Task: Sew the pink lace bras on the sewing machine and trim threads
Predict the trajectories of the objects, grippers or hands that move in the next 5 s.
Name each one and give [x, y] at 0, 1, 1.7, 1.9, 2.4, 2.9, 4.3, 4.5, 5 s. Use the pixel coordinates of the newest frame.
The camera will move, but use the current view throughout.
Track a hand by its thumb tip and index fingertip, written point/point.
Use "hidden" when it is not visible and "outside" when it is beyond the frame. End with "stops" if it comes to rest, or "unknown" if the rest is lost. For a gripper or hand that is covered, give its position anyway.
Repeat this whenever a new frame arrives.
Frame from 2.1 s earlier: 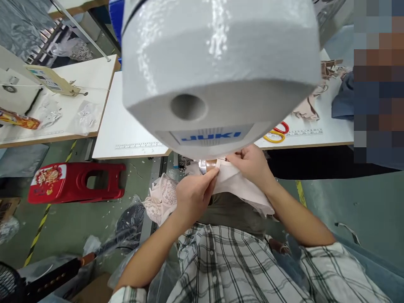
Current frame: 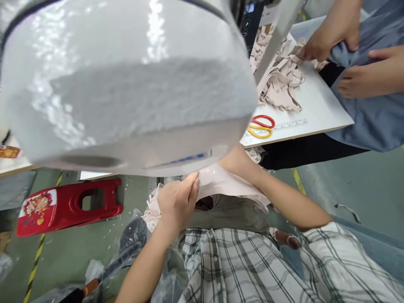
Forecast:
pink lace bra: [227, 185] [233, 184] [219, 199] [213, 201] [194, 212] [244, 239] [238, 233] [223, 249] [216, 224]
pink bra strap: hidden hidden hidden hidden hidden hidden [237, 188] [215, 209] [230, 191]
left hand: [197, 178]/[199, 174] [205, 181]/[208, 177] [192, 192]/[196, 186] [213, 214]/[208, 201] unknown
right hand: [205, 149]/[205, 150] [212, 148]/[213, 151] [218, 168]/[217, 171] [211, 210]/[211, 206] [248, 221]/[247, 216] [241, 121]/[238, 117] [265, 160]/[238, 170] [222, 206]/[211, 216] [225, 195]/[223, 194]

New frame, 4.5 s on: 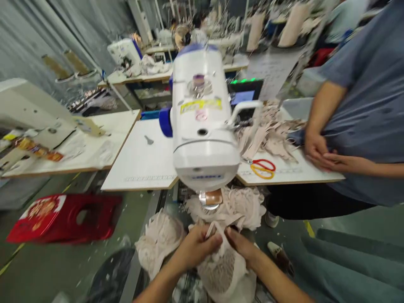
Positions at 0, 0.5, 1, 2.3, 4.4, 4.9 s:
pink lace bra: [222, 268] [217, 245] [219, 243] [216, 226] [222, 215] [223, 212]
pink bra strap: [218, 229] [231, 214] [221, 216] [216, 196] hidden hidden
left hand: [224, 232]/[211, 246] [215, 224]/[208, 239] [220, 236]/[214, 244] [211, 207]/[217, 201] [203, 203]/[209, 202] [206, 203]/[211, 202]
right hand: [224, 227]/[213, 239] [227, 217]/[226, 217] [215, 227]/[210, 227] [210, 179]/[216, 180] unknown

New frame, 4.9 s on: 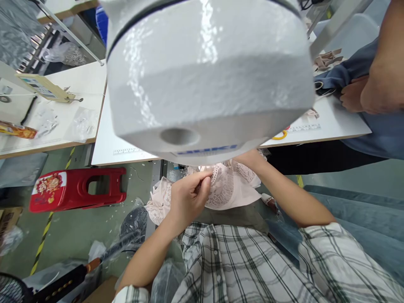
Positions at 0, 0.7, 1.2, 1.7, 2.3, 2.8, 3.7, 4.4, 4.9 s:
pink lace bra: [227, 187] [235, 186] [235, 187] [241, 186] [237, 184] [235, 183] [225, 184] [220, 183] [222, 182]
left hand: [206, 178]/[213, 176] [223, 183]/[215, 166] [224, 188]/[222, 172] [225, 186]/[228, 171] [222, 182]/[221, 167] [222, 180]/[220, 164] [202, 175]/[197, 163] [191, 163]/[195, 173] [193, 163]/[195, 174]

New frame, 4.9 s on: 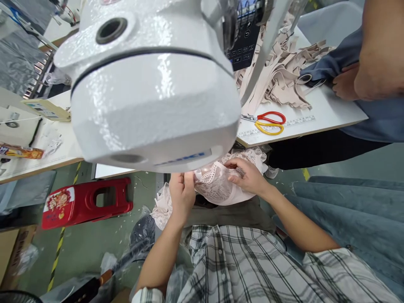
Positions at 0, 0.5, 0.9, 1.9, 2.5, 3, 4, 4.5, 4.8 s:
pink lace bra: [218, 183] [207, 223] [196, 214] [210, 214] [191, 196] [180, 217] [181, 203] [186, 201] [190, 199]
pink bra strap: hidden [175, 192] [122, 203] hidden [190, 183] hidden hidden hidden hidden
left hand: [188, 168]/[191, 178] [171, 187]/[168, 207] [81, 194]/[81, 203] [195, 207]/[193, 218] [189, 198]/[207, 199] [196, 220]/[197, 228] [192, 202]/[193, 199] [201, 204]/[201, 199] [204, 205]/[204, 204]
right hand: [227, 176]/[224, 168] [219, 212]/[216, 210] [229, 201]/[233, 204] [193, 205]/[198, 207] [196, 190]/[197, 192] [195, 221]/[193, 215] [198, 203]/[195, 204] [204, 201]/[203, 203] [206, 203]/[208, 208]

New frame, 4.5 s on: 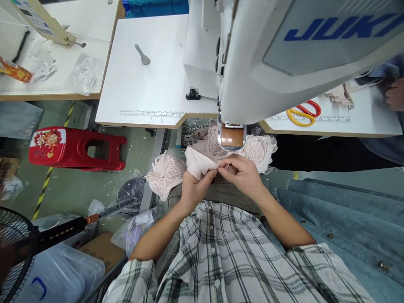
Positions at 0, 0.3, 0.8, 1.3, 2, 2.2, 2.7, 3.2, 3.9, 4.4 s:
pink lace bra: [199, 163] [205, 162] [204, 157] [210, 159] [211, 157] [212, 158] [215, 159] [221, 161] [207, 138] [211, 135]
pink bra strap: hidden hidden [230, 163] [238, 167] [239, 165] [240, 165] [241, 162] [257, 157] [245, 134] hidden
left hand: [217, 170]/[216, 165] [220, 171]/[217, 171] [220, 166]/[217, 163] [226, 174]/[226, 169] [226, 170]/[227, 167] [226, 171]/[226, 169] [233, 166]/[222, 168] [222, 169]/[219, 161] [220, 161]/[229, 148] [226, 155]/[239, 138]
right hand: [218, 167]/[217, 169] [222, 170]/[221, 175] [233, 163]/[229, 161] [232, 169]/[236, 167] [233, 167]/[229, 168] [233, 168]/[229, 169] [230, 168]/[224, 165] [243, 166]/[237, 165] [245, 136]/[256, 143] [247, 133]/[241, 135]

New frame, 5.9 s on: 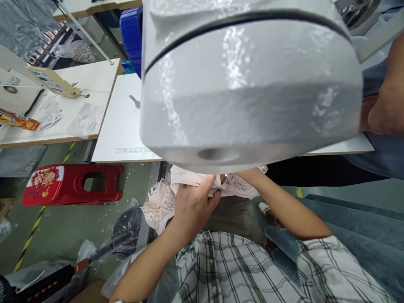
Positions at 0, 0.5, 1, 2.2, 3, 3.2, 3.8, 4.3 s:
pink lace bra: [193, 178] [194, 182] [197, 182] [237, 204] [209, 202] [210, 204] [211, 206] [191, 199]
red and yellow scissors: [278, 136] [278, 136] [278, 136] [278, 136] [278, 136] [278, 136] [278, 136] [276, 149]
left hand: [216, 188]/[216, 170] [216, 187]/[215, 171] [219, 189]/[216, 169] [235, 236]/[243, 216] [211, 208]/[206, 213] [216, 209]/[209, 216] [217, 204]/[207, 211] [186, 190]/[191, 193]

